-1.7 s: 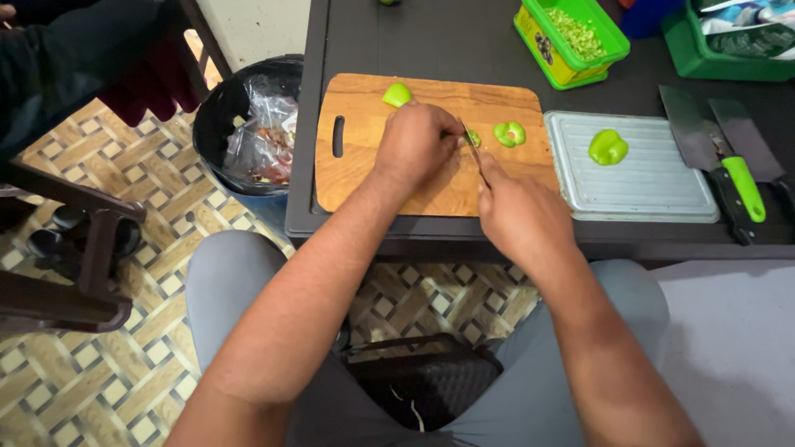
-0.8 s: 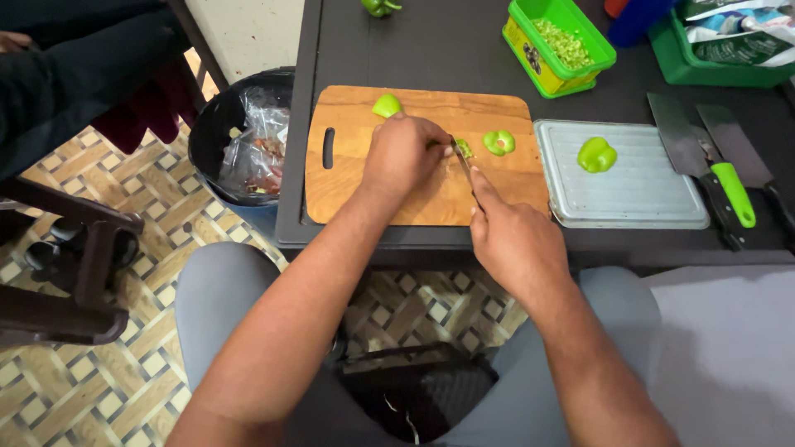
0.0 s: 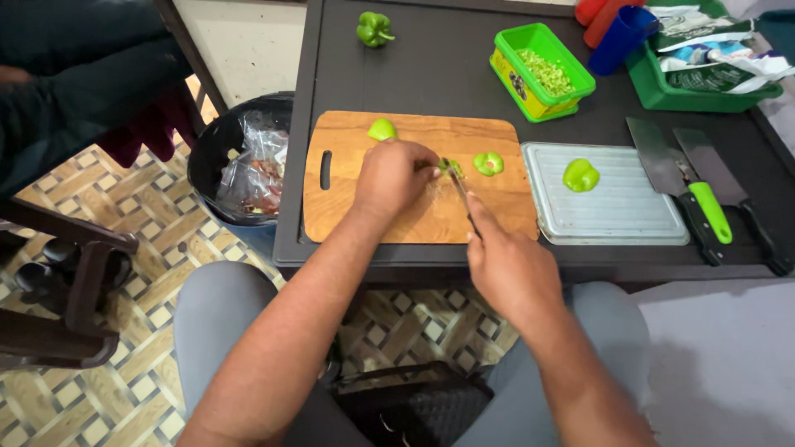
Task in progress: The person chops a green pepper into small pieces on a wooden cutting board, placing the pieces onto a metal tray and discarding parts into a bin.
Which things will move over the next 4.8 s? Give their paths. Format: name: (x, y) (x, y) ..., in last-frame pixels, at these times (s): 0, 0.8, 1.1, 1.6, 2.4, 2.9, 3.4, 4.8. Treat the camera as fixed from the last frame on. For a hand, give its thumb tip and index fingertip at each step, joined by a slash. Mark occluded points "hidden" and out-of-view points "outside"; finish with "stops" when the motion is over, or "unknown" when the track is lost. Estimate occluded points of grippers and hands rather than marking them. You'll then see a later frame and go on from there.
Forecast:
small black-handled knife: (462, 195) (465, 202) (462, 186) (448, 182) (458, 187) (442, 180) (457, 188) (439, 186)
right hand: (472, 237)/(473, 192) (483, 252)/(479, 210) (471, 232)/(474, 185) (455, 224)/(457, 185) (470, 228)/(467, 185) (455, 222)/(452, 182) (466, 230)/(467, 185) (446, 220)/(448, 181)

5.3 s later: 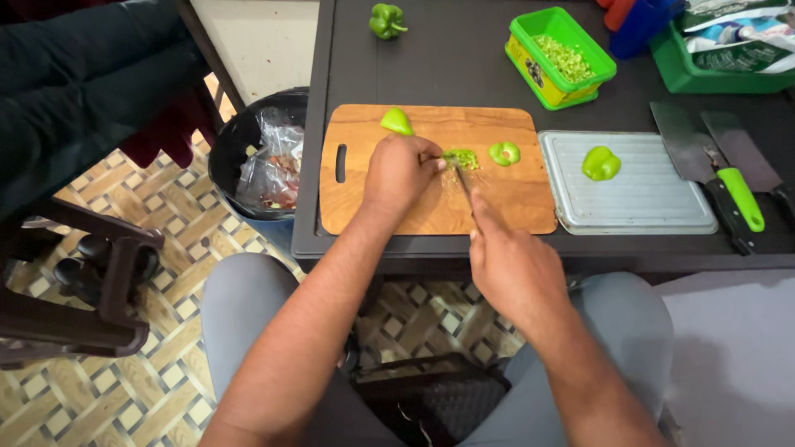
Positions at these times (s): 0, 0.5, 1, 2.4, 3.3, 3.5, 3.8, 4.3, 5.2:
small black-handled knife: (466, 190) (451, 181) (464, 198) (536, 173) (569, 166) (566, 155) (557, 144) (537, 327) (463, 147)
left hand: (442, 161)/(437, 155) (434, 162)/(437, 157) (432, 158)/(435, 153) (437, 149)/(442, 142) (447, 183)/(445, 170) (497, 314)/(500, 304) (464, 411)/(463, 391) (460, 424)/(462, 401) (419, 320)/(423, 298)
right hand: (476, 237)/(480, 190) (462, 221)/(465, 180) (487, 255)/(481, 206) (553, 200)/(555, 179) (587, 199)/(593, 179) (583, 193)/(580, 175) (567, 191)/(565, 165) (573, 407)/(585, 351) (474, 168)/(475, 160)

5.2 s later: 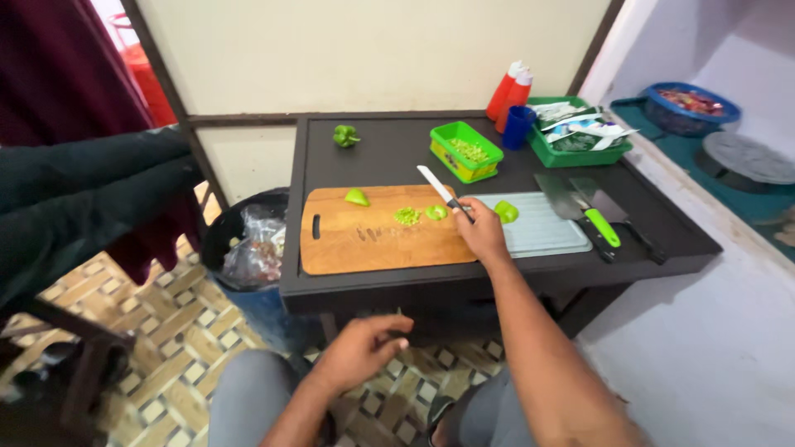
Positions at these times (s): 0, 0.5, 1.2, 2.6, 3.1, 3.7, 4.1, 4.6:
small black-handled knife: (445, 194) (487, 175) (495, 176) (456, 211) (470, 206) (502, 200) (499, 199) (435, 221)
green pepper wedge: (356, 196) (356, 196) (411, 200) (424, 215) (424, 213) (419, 212) (400, 190) (397, 194)
left hand: (404, 347)/(408, 326) (374, 186)/(371, 177) (407, 193)/(413, 188) (414, 216)/(418, 207) (430, 227)/(417, 201) (426, 219)/(419, 188) (388, 183)/(393, 173) (391, 195)/(394, 187)
right hand: (455, 212)/(456, 206) (495, 192)/(497, 184) (503, 198)/(508, 187) (465, 240)/(472, 212) (469, 237)/(478, 208) (502, 232)/(510, 206) (500, 230)/(510, 207) (447, 242)/(452, 221)

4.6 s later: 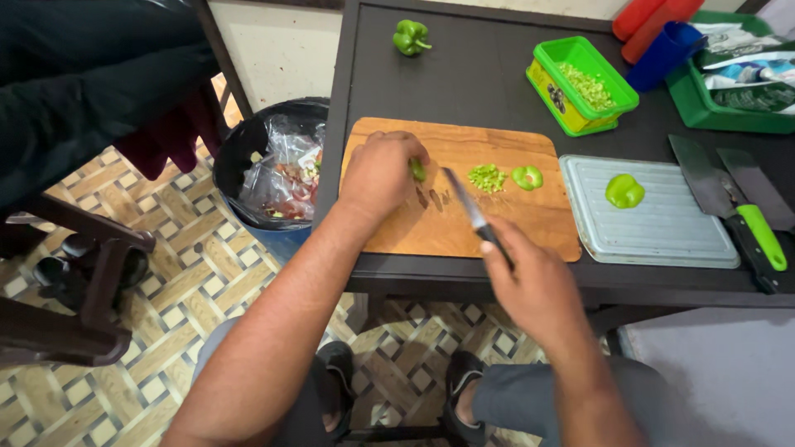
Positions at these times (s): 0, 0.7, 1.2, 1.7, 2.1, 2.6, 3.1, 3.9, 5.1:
small black-handled knife: (473, 214) (547, 192) (501, 207) (513, 204) (494, 207) (480, 192) (501, 229) (489, 234) (495, 227)
green pepper wedge: (417, 169) (461, 180) (461, 195) (467, 196) stops
left hand: (416, 175)/(421, 165) (457, 194)/(466, 169) (461, 201)/(455, 192) (460, 197)/(464, 191) (467, 200)/(464, 189) (465, 203)/(467, 186) (465, 201)/(461, 193) stops
right hand: (488, 242)/(494, 214) (557, 221)/(569, 208) (517, 238)/(524, 226) (520, 233)/(532, 220) (502, 244)/(512, 216) (486, 233)/(488, 203) (507, 271)/(516, 238) (499, 292)/(506, 262) (502, 273)/(511, 249)

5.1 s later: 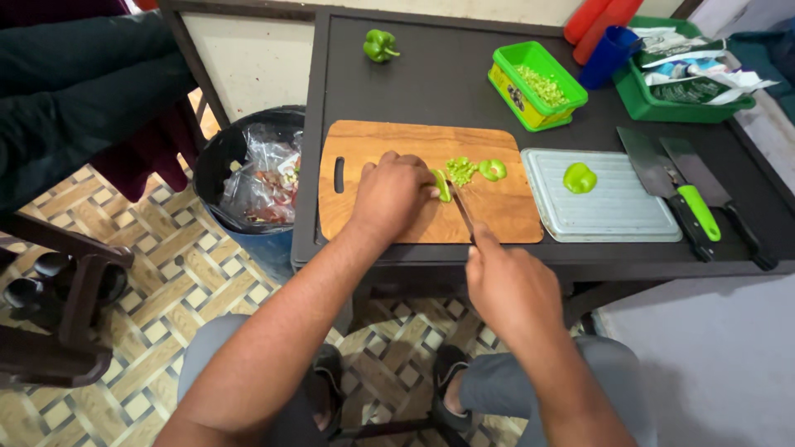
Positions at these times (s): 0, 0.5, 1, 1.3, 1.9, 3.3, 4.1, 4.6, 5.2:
small black-handled knife: (465, 214) (441, 185) (464, 218) (451, 207) (468, 225) (446, 207) (464, 234) (478, 242) (493, 232)
green pepper wedge: (440, 185) (440, 187) (439, 191) (440, 188) (440, 187) (438, 186) (417, 173) (410, 170) (400, 166)
bunch of green pepper strips: hidden hidden hidden hidden hidden hidden (444, 188) (448, 194) (459, 202)
left hand: (432, 194)/(429, 189) (432, 196)/(434, 185) (431, 199)/(428, 193) (432, 195)/(433, 185) (434, 196)/(429, 191) (430, 194)/(428, 188) (402, 173)/(401, 169) (447, 196)/(456, 194) (452, 207)/(458, 190)
right hand: (473, 255)/(481, 233) (451, 219)/(454, 194) (477, 258)/(483, 232) (460, 240)/(465, 216) (482, 270)/(487, 248) (451, 236)/(452, 211) (482, 280)/(483, 251) (492, 284)/(494, 254) (499, 268)/(507, 243)

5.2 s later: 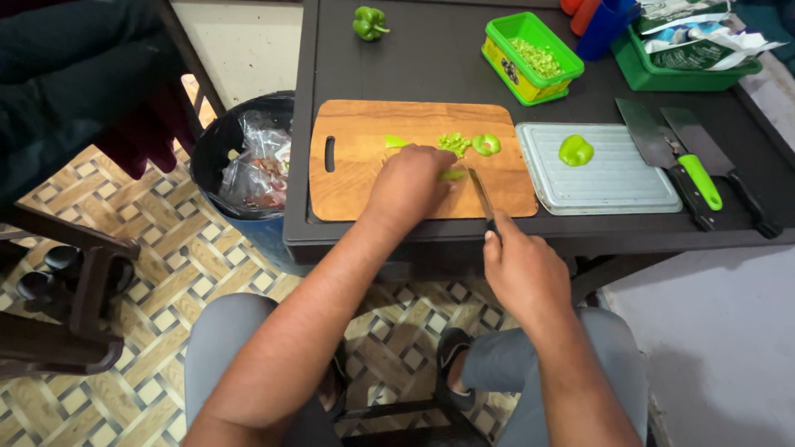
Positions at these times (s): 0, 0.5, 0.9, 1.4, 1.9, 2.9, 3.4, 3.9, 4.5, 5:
small black-handled knife: (484, 202) (475, 202) (464, 195) (470, 204) (456, 191) (452, 180) (477, 199) (451, 184) (459, 199) (459, 208)
left hand: (444, 180)/(450, 162) (452, 183)/(449, 170) (444, 179)/(447, 173) (447, 181)/(447, 175) (446, 180)/(446, 173) (445, 181)/(443, 176) (444, 180)/(438, 172) (437, 181)/(439, 174) stops
right hand: (490, 237)/(499, 214) (481, 235)/(491, 210) (476, 234)/(480, 207) (491, 253)/(494, 225) (461, 219)/(467, 193) (463, 223)/(467, 192) (489, 239)/(492, 206) (464, 228)/(467, 195) (470, 242)/(473, 209) (477, 261)/(477, 226)

